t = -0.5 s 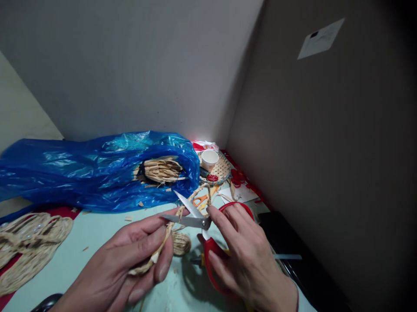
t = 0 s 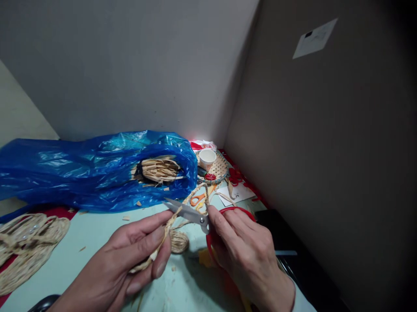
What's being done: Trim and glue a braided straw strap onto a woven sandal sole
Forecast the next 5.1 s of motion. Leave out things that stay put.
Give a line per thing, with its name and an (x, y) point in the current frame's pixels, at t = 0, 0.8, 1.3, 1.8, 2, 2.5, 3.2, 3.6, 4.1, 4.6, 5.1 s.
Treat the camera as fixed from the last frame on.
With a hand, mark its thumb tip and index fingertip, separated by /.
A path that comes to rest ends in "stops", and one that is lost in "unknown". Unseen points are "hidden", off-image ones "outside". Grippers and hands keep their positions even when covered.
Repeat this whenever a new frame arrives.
red-handled scissors: (208, 225) (229, 210) (210, 226) (206, 229) (208, 228) (243, 214) (271, 87) hidden hidden hidden hidden
woven straw sandal sole: (179, 242) (179, 242) (179, 242) (179, 242) (179, 242) (179, 242) (237, 257) hidden hidden hidden hidden
braided straw strap: (173, 218) (200, 224) (176, 210) (188, 198) (189, 197) (197, 209) (201, 167) hidden hidden hidden (324, 235)
left hand: (176, 225)/(171, 217) (199, 253)/(197, 266) (178, 227)/(186, 225) (183, 230)/(189, 245) (182, 231)/(189, 260) (178, 229)/(185, 222) (94, 295)/(97, 298) (142, 252)/(148, 229) outside (182, 253)/(188, 227) (191, 253)/(200, 231)
right hand: (218, 223)/(207, 209) (206, 208)/(222, 197) (214, 229)/(207, 211) (215, 231)/(203, 213) (218, 226)/(205, 214) (223, 205)/(221, 190) (207, 96)/(243, 88) unknown

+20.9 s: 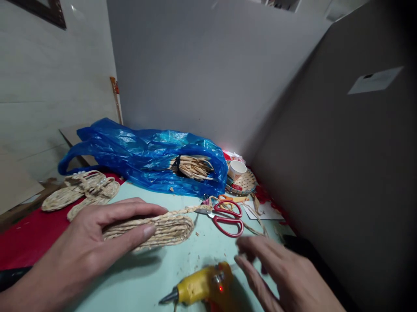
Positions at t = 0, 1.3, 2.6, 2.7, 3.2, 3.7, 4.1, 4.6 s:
woven straw sandal sole: (153, 231) (159, 259) (163, 249) (162, 247) (167, 242) (184, 245) (185, 240) (184, 248)
braided straw strap: (186, 211) (190, 242) (183, 234) (183, 232) (186, 228) (194, 225) (202, 222) (200, 231)
left hand: (154, 222)/(156, 216) (162, 245)/(163, 243) (166, 238)/(171, 236) (166, 237)/(172, 235) (170, 233)/(181, 230) (194, 231)/(192, 228) (197, 227)/(192, 224) (197, 234)/(195, 235)
right hand: (236, 252)/(228, 232) (211, 238)/(191, 242) (206, 243)/(188, 238) (199, 250)/(188, 237) (190, 252)/(189, 234) (197, 255)/(189, 237) (207, 242)/(203, 211) (219, 231)/(206, 239)

